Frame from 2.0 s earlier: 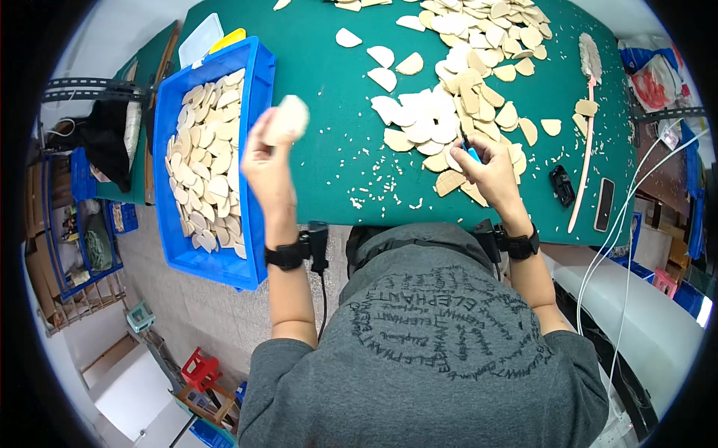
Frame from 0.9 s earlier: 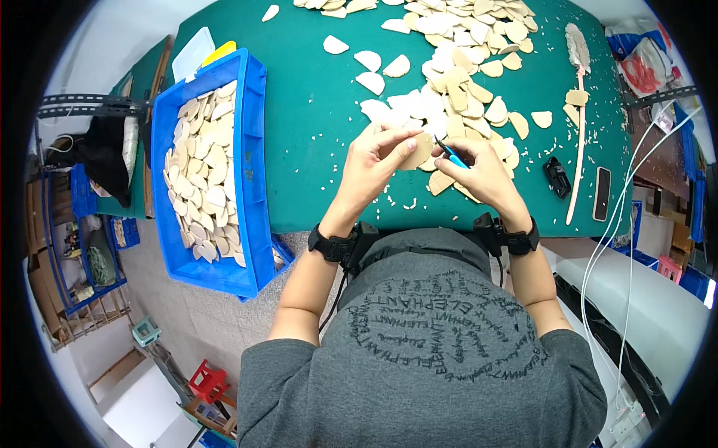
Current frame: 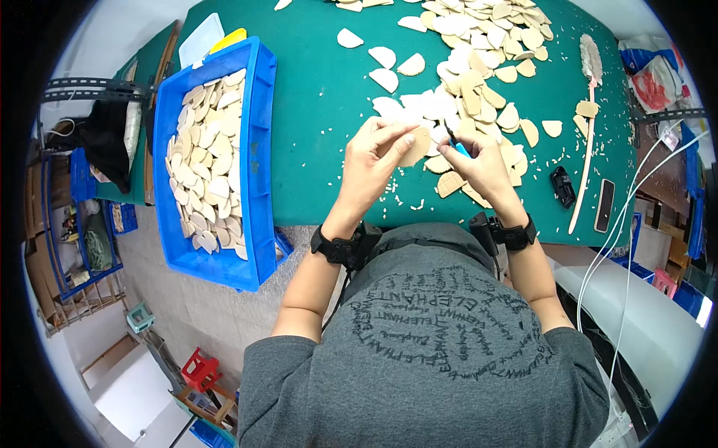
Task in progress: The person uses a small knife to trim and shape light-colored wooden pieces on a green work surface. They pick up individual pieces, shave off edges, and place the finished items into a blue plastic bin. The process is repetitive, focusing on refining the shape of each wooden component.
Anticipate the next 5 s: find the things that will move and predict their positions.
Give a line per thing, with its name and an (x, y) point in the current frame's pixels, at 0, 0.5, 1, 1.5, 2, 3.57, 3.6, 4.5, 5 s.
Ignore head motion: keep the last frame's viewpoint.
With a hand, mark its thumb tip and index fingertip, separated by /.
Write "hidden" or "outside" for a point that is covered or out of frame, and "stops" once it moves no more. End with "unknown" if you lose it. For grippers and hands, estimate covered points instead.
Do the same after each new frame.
half-round wooden piece: (401, 140) (401, 140) (430, 135) (430, 136) (420, 137) hidden hidden hidden hidden
half-round wooden piece: hidden (418, 94) (418, 94) (418, 94) (418, 94) (421, 148) (421, 149) (416, 148) hidden
left hand: (411, 140)/(413, 126) (344, 90)/(328, 77) (434, 128)/(432, 119) (432, 135)/(428, 123) (423, 135)/(418, 123) (417, 145)/(417, 140) (417, 146)/(417, 140) (413, 144)/(413, 137) (335, 104)/(318, 92)
right hand: (442, 150)/(439, 146) (457, 149)/(456, 147) (459, 145)/(458, 138) (454, 147)/(454, 138) (450, 146)/(450, 141) (444, 161)/(441, 151) (444, 161)/(441, 152) (441, 157)/(440, 154) (446, 151)/(446, 149)

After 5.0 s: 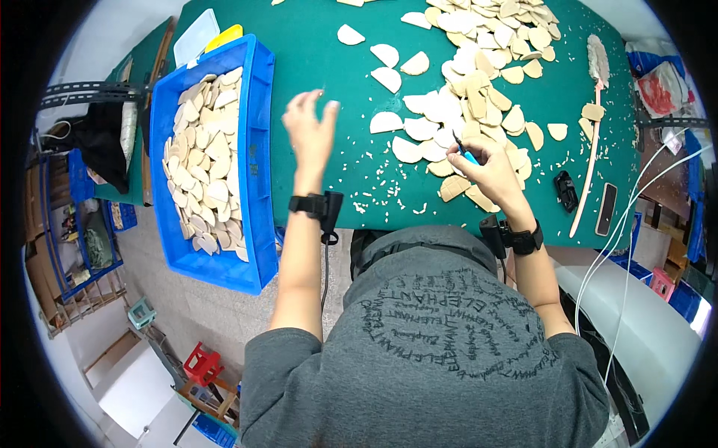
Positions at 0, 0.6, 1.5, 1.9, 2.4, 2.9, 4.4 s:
blue-handled cutter: (467, 155) (458, 160) (460, 163) (457, 161) (481, 154) (464, 170) (461, 172)
half-round wooden piece: (386, 122) (401, 151) (424, 160) (423, 158) hidden hidden hidden
half-round wooden piece: (406, 150) (406, 150) (406, 150) (406, 150) (406, 150) (421, 170) (427, 169)
left hand: (336, 106)/(318, 93) (425, 164)/(404, 143) (428, 174)/(423, 154) (425, 171)/(422, 152) (336, 121)/(316, 97) (426, 154)/(430, 147) (434, 157)/(441, 142)
right hand: (451, 158)/(451, 156) (442, 167)/(440, 162) (445, 169)/(442, 161) (444, 165)/(443, 161) (462, 155)/(460, 154) (450, 174)/(451, 164) (448, 176)/(447, 164)

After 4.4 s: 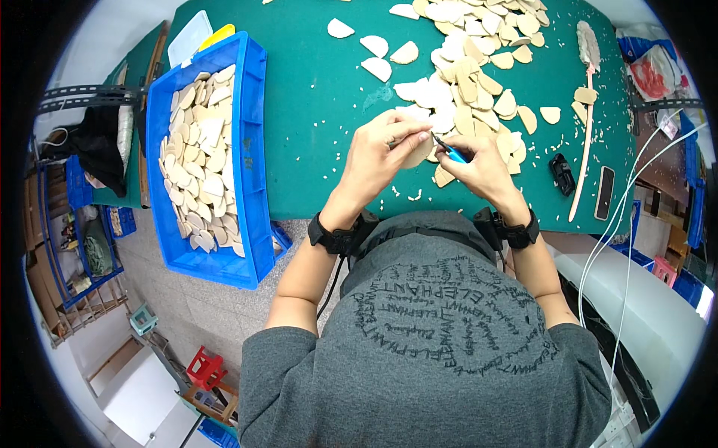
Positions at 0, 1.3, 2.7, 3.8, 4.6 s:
blue-handled cutter: (453, 153) (467, 132) (458, 135) (474, 155) (467, 151)
half-round wooden piece: hidden hidden hidden (412, 121) (421, 142)
left hand: (424, 137)/(430, 123) (428, 101)/(417, 90) (417, 117)/(401, 102) (419, 125)/(416, 116) (424, 145)/(422, 129)
right hand: (440, 158)/(439, 147) (453, 131)/(453, 121) (441, 134)/(442, 136) (459, 153)/(461, 144) (452, 154)/(451, 136)

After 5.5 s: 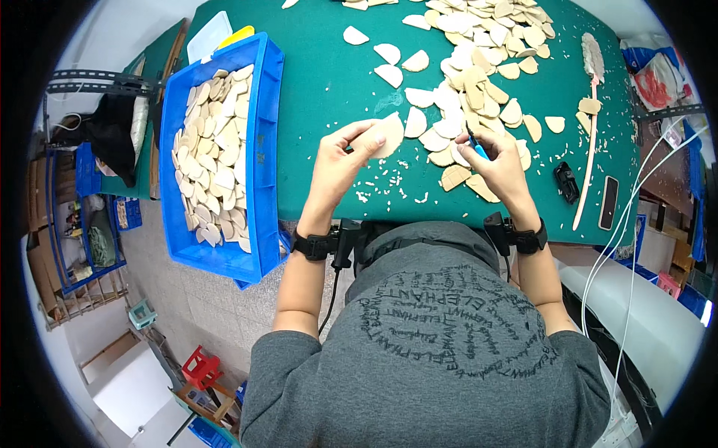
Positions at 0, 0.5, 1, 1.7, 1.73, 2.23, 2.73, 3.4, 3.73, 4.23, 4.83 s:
blue-handled cutter: (478, 148) (457, 140) (472, 167) (465, 156) (464, 156) (462, 159) (475, 146) (497, 162) (464, 146) (454, 152) (456, 157)
half-round wooden piece: (383, 136) (370, 145) hidden hidden hidden hidden hidden hidden hidden hidden hidden
half-round wooden piece: (415, 122) (415, 122) (416, 123) (420, 146) (420, 146) (420, 150) (339, 124) hidden hidden hidden hidden
half-round wooden piece: (418, 97) (418, 97) (418, 97) (418, 97) (418, 97) (418, 97) (418, 97) (416, 100) (411, 106) (408, 135) (413, 145)
left hand: (388, 141)/(387, 127) (355, 141)/(356, 128) (412, 122)/(394, 115) (425, 144)/(425, 131) (425, 144)/(424, 131) (428, 148)/(425, 134) (334, 120)/(331, 111) (415, 112)/(407, 98) (400, 114)/(413, 107) (412, 130)/(410, 124) (424, 141)/(419, 131)
right hand: (458, 148)/(458, 144) (435, 142)/(435, 141) (459, 170)/(459, 161) (449, 156)/(449, 145) (448, 156)/(448, 145) (449, 160)/(449, 150) (456, 143)/(457, 139) (480, 156)/(482, 152) (448, 145)/(448, 139) (436, 156)/(436, 148) (439, 157)/(439, 150)

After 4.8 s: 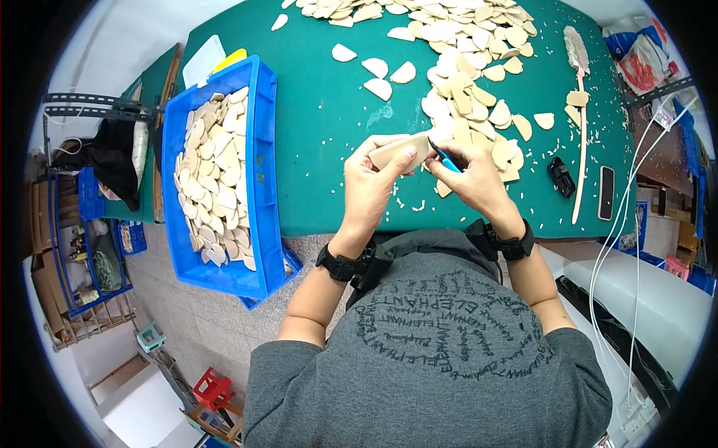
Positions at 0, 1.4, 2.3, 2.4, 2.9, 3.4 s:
blue-handled cutter: (447, 161) (486, 171) (459, 157) (459, 157) (455, 155) (469, 148)
half-round wooden piece: hidden (430, 133) (417, 146) (417, 146) (412, 146) (373, 141)
left hand: (413, 149)/(409, 139) (428, 132)/(427, 129) (411, 149)/(410, 139) (410, 149)/(411, 139) (411, 150)/(408, 139) (367, 146)/(366, 138)
right hand: (430, 163)/(430, 157) (472, 170)/(474, 167) (443, 159)/(443, 148) (443, 160)/(443, 149) (443, 157)/(440, 149) (450, 149)/(449, 143)

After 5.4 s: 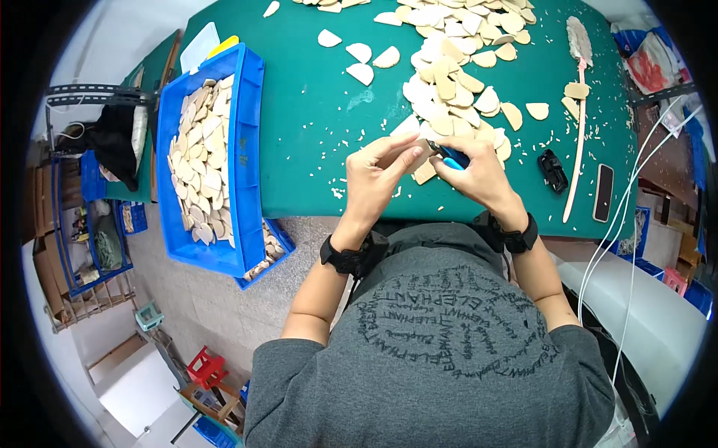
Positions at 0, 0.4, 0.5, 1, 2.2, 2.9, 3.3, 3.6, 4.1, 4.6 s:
blue-handled cutter: (449, 159) (430, 150) (443, 143) (469, 158) (474, 152) (493, 142) (493, 157) (478, 160) (476, 160) (488, 148)
half-round wooden piece: (408, 151) (379, 152) (298, 133) hidden hidden hidden hidden hidden hidden hidden
half-round wooden piece: (407, 128) (407, 128) (407, 128) (409, 127) (432, 142) (242, 117) hidden hidden hidden hidden
half-round wooden piece: (412, 149) (412, 149) (412, 149) (412, 149) (412, 149) (412, 149) (418, 150) (418, 139) (422, 135) (433, 144)
left hand: (419, 154)/(415, 136) (383, 148)/(381, 131) (294, 128)/(289, 116) (414, 131)/(398, 117) (437, 147)/(433, 129) (242, 120)/(225, 115) (424, 153)/(413, 140) (421, 137)/(426, 130) (413, 127)/(402, 110) (429, 141)/(419, 130)
right hand: (437, 162)/(435, 144) (413, 153)/(415, 144) (424, 144)/(426, 139) (449, 155)/(453, 148) (459, 151)/(458, 132) (475, 140)/(475, 135) (475, 155)/(476, 149) (462, 159)/(462, 150) (458, 161)/(457, 150) (465, 146)/(464, 143)

